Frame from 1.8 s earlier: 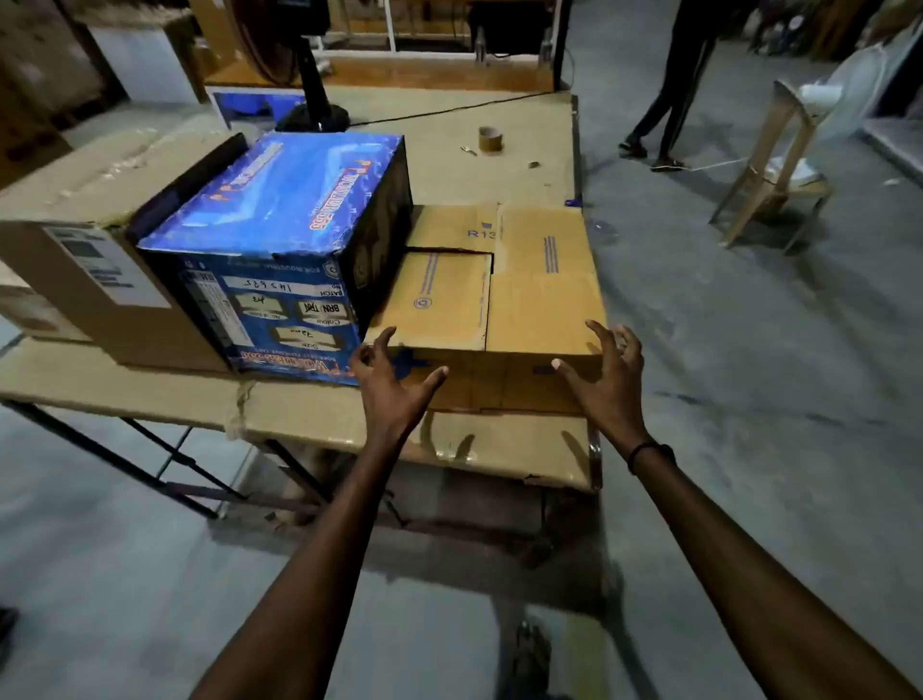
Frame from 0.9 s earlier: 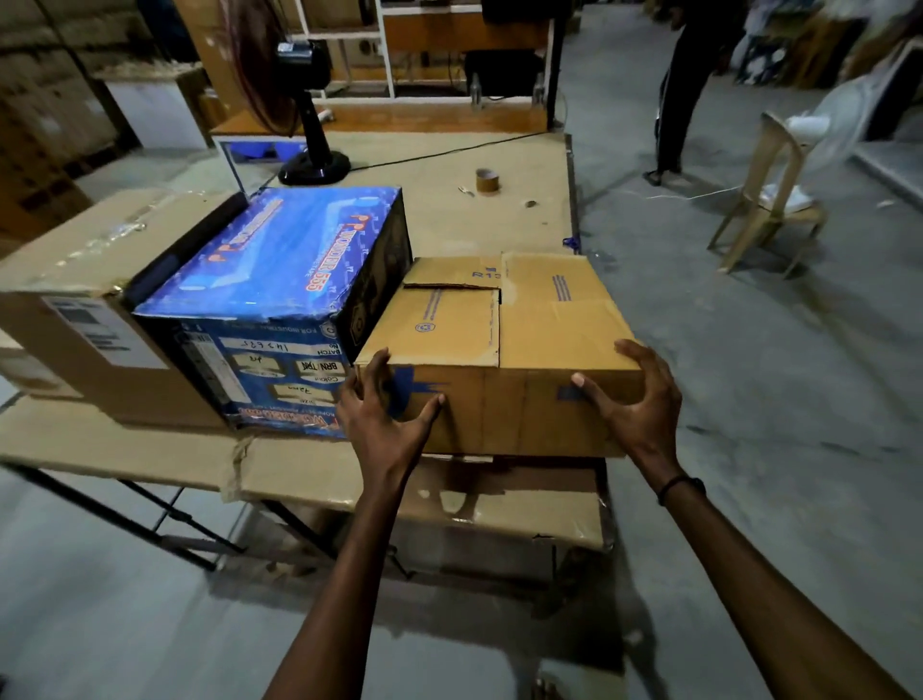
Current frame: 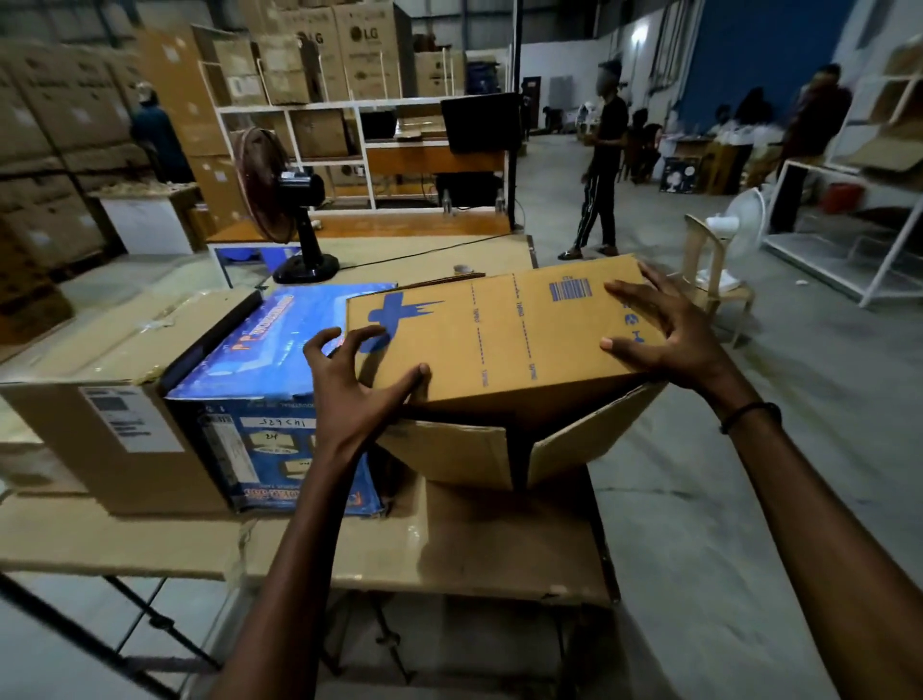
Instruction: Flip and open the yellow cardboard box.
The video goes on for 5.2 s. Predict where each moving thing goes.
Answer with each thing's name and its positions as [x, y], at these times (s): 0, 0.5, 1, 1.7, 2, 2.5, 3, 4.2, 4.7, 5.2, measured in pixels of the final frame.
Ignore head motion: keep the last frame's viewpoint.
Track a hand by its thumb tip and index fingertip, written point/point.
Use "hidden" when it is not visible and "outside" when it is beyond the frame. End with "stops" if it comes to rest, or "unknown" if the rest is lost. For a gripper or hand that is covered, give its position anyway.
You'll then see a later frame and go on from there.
yellow cardboard box: [512, 368] [520, 354] [524, 348] [512, 362] [521, 420] [520, 472] [516, 472] [495, 457] [501, 464] [505, 458]
left hand: [425, 370]/[390, 332] [465, 351]/[374, 306] [475, 354]/[400, 323] [474, 356]/[428, 316] [480, 397]/[443, 363] [479, 430]/[452, 411] [497, 469]/[484, 444] [479, 467]/[471, 448] [488, 476]/[474, 452] [504, 503]/[472, 445]
right hand: [601, 346]/[608, 286] [613, 277]/[614, 257] [578, 335]/[621, 293] [569, 332]/[594, 298] [573, 382]/[593, 361] [562, 428]/[583, 413] [564, 434]/[579, 417] [561, 476]/[572, 449] [562, 483]/[576, 457] [510, 515]/[512, 447]

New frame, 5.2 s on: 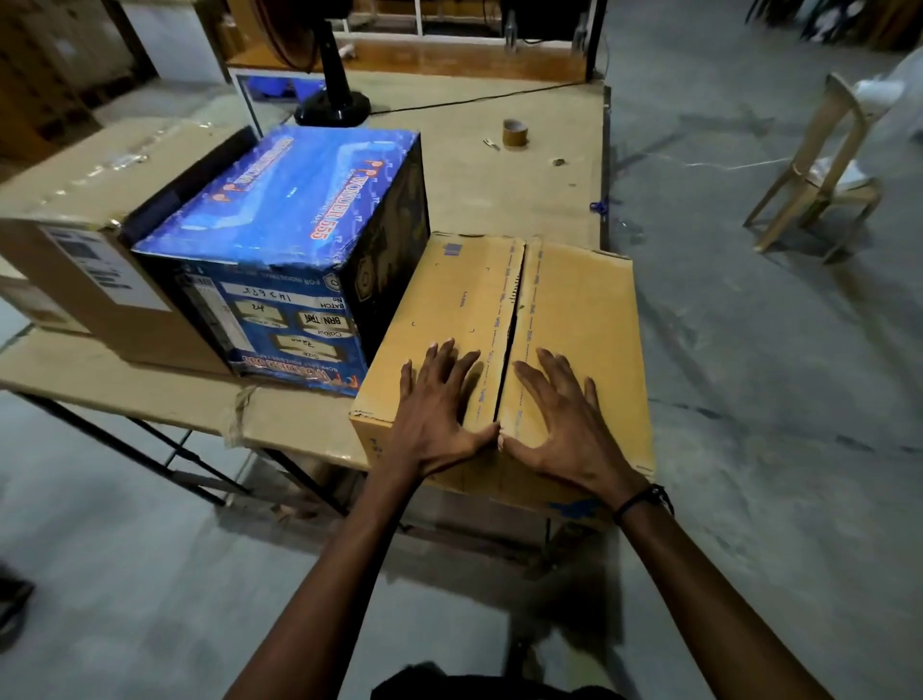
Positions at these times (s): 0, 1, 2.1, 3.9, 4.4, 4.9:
yellow cardboard box: [508, 372] [489, 365] [524, 367] [527, 352] [529, 394] [532, 382]
left hand: [499, 421]/[474, 350] [379, 320]/[387, 284] [443, 329]/[436, 309] [377, 407]/[397, 396] [434, 514]/[467, 385] [472, 460]/[438, 402]
right hand: [502, 436]/[520, 359] [663, 361]/[630, 328] [599, 341]/[600, 334] [559, 271]/[584, 200] [568, 265]/[588, 200] [567, 271]/[587, 218]

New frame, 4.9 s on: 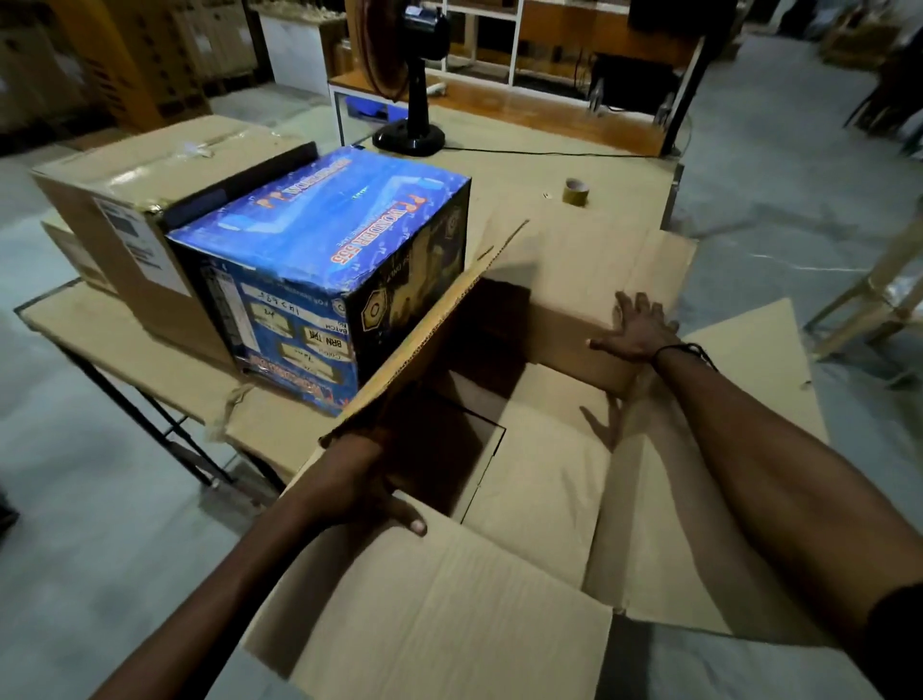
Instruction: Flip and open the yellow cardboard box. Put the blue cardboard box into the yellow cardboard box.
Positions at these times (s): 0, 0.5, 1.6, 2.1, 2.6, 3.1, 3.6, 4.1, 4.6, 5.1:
yellow cardboard box: [519, 455] [519, 443] [528, 459] [529, 461] [529, 457] [523, 453] [540, 452] [533, 440] [528, 434] [528, 434]
blue printed cardboard box: [329, 271] [329, 271] [329, 271] [329, 271] [301, 265] [283, 251] [270, 236] [268, 235] [232, 232] [262, 244]
left hand: [426, 529]/[414, 453] [409, 486]/[361, 350] [239, 323]/[243, 305] [294, 282]/[320, 257] [283, 273]/[311, 246] [249, 253]/[271, 232] [234, 239]/[255, 221] [239, 245]/[254, 222] [190, 226]/[192, 205] [195, 162]/[191, 142]
right hand: [586, 344]/[620, 294] [580, 359]/[613, 320] [238, 351]/[299, 285] [255, 321]/[298, 278] [264, 314]/[304, 281] [255, 315]/[284, 277] [236, 358]/[266, 291] [192, 338]/[261, 267] [187, 219]/[224, 187] [225, 252]/[246, 209]

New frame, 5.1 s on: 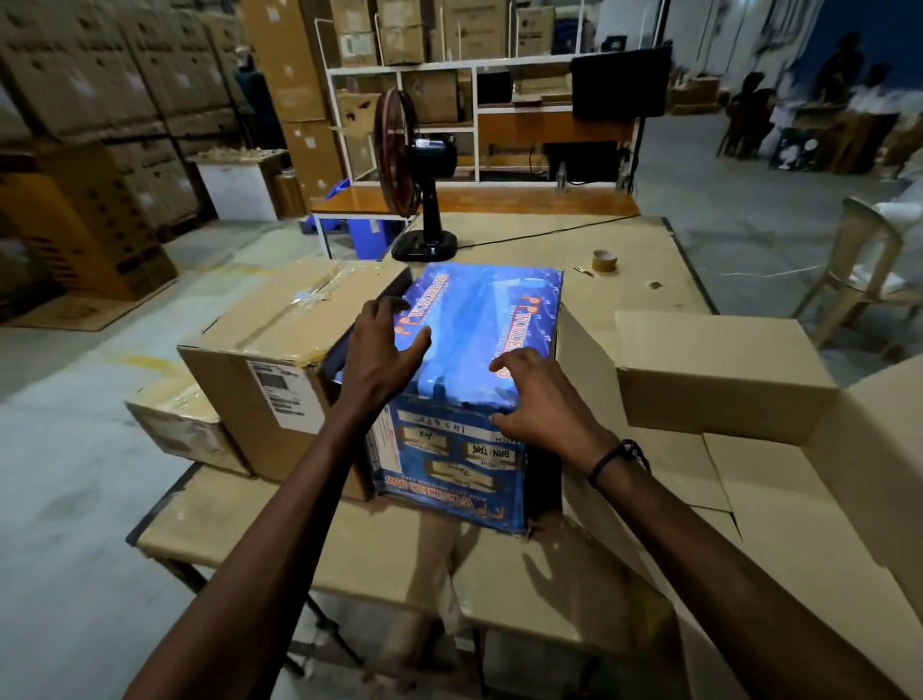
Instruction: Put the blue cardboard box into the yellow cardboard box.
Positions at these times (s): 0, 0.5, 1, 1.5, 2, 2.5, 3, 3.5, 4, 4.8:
blue printed cardboard box: [459, 393] [446, 376] [462, 375] [461, 376] [463, 344] [461, 317] [464, 310] [465, 309] [465, 307] [418, 152]
left hand: [425, 333]/[407, 313] [440, 276]/[423, 254] [453, 275]/[437, 254] [448, 274]/[431, 258] [450, 238]/[429, 242] [435, 223]/[431, 216] [419, 226]/[424, 213] [411, 221]/[419, 210] [411, 221]/[414, 211] outside
right hand: [497, 418]/[496, 367] [487, 429]/[497, 365] [482, 406]/[508, 365] [484, 390]/[511, 356] [474, 346]/[508, 313] [482, 324]/[538, 270] [510, 245]/[539, 237] [522, 238]/[542, 220] [506, 233]/[532, 213] outside

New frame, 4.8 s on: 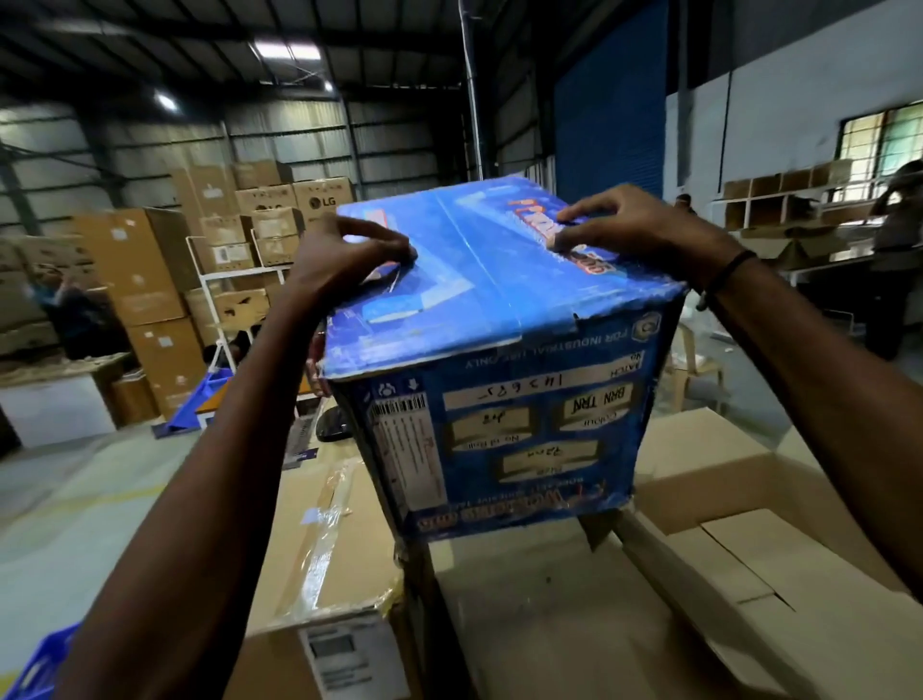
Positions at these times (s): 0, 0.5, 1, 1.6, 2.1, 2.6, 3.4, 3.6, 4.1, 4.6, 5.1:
blue printed cardboard box: [498, 354] [606, 281] [739, 306] [892, 374] outside outside outside outside outside outside outside
left hand: [413, 254]/[408, 252] [511, 154]/[488, 140] [614, 160]/[574, 124] [803, 248]/[769, 161] outside outside outside outside outside [793, 501]/[757, 534] [851, 602]/[890, 653]
right hand: [556, 243]/[556, 230] [706, 145]/[696, 107] [882, 228]/[874, 157] outside outside outside outside outside outside outside outside

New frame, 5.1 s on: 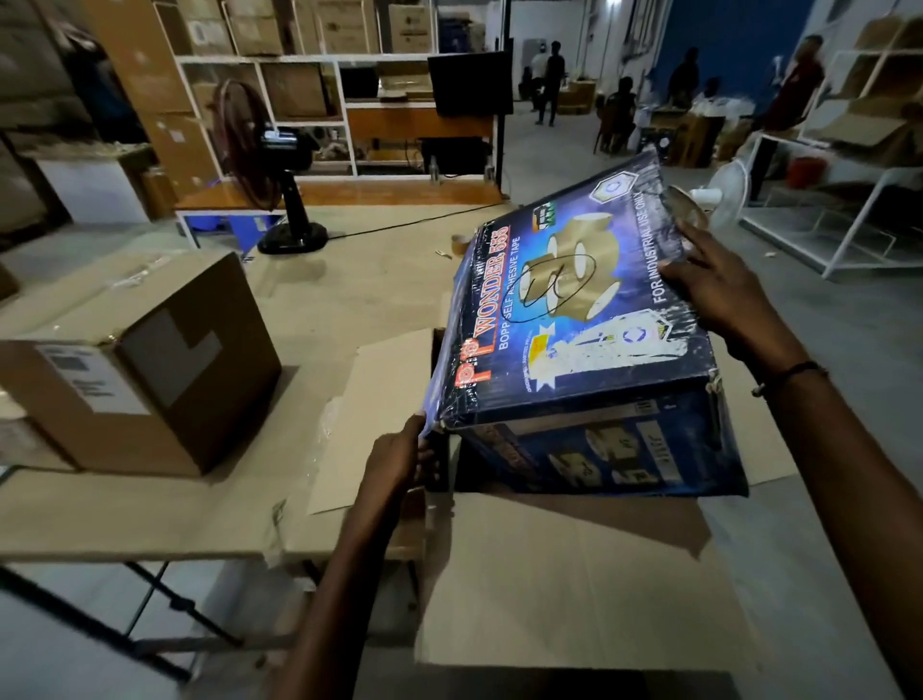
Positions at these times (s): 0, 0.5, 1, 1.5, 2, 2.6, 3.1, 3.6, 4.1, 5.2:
blue printed cardboard box: [584, 339] [597, 343] [626, 336] [632, 235] [510, 295] [537, 312] [539, 327] [550, 336] [554, 340] [539, 348]
left hand: [426, 413]/[430, 450] [444, 403]/[454, 390] [488, 307]/[481, 284] [591, 154]/[531, 98] [560, 215]/[556, 100] [584, 299]/[599, 197] [608, 365]/[653, 272] [598, 378]/[555, 299] [509, 332]/[469, 320] [466, 427]/[493, 358]
right hand: [658, 264]/[671, 225] [660, 300]/[667, 284] [669, 288]/[708, 263] [757, 177]/[770, 178] [646, 282]/[636, 269] [798, 234]/[781, 214] [628, 242]/[658, 223] [651, 270]/[648, 241] [667, 285]/[670, 257] [671, 299]/[672, 271]

